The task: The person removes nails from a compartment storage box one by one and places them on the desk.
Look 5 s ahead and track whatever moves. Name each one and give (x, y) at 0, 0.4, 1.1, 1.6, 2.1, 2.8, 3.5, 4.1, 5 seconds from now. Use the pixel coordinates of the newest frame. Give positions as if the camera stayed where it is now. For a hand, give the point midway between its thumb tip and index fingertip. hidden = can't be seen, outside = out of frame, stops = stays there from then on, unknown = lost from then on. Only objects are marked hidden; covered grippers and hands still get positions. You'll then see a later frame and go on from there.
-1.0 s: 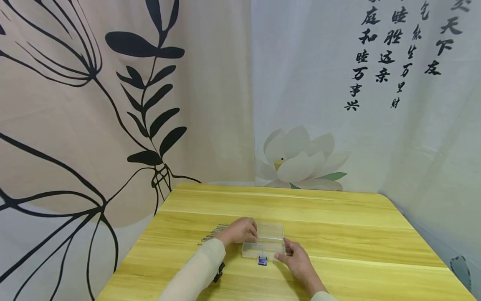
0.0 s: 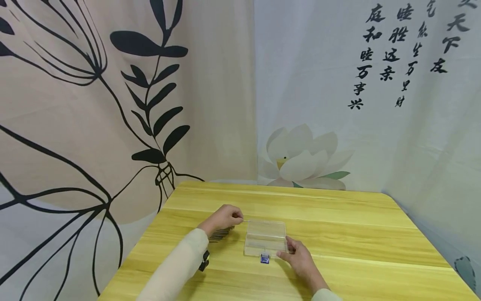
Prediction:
silver metal nail: (245, 221) (234, 221) (220, 225) (211, 231) (210, 240) stops
left hand: (238, 221) (227, 220) (211, 226) (202, 233) (202, 240) (204, 240) (195, 246) (198, 241) (225, 227)

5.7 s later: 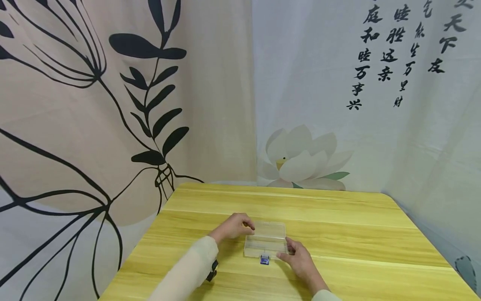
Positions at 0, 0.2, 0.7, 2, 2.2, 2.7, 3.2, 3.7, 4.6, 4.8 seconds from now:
silver metal nail: hidden hidden hidden hidden hidden (261, 243) (262, 238) (260, 231) (246, 221) (240, 221)
left hand: (250, 231) (252, 235) (253, 239) (254, 241) (254, 241) (254, 242) (254, 240) (252, 231) (238, 221) (232, 221)

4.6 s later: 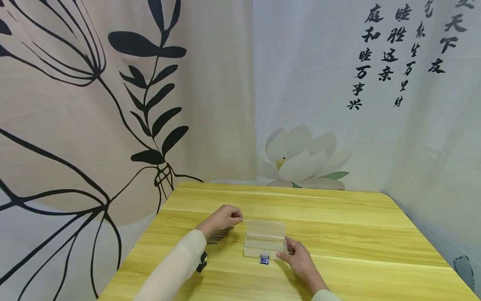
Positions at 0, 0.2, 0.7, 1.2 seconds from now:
silver metal nail: (246, 221) (240, 221) (225, 223) (214, 233)
left hand: (238, 221) (232, 220) (216, 224) (205, 234)

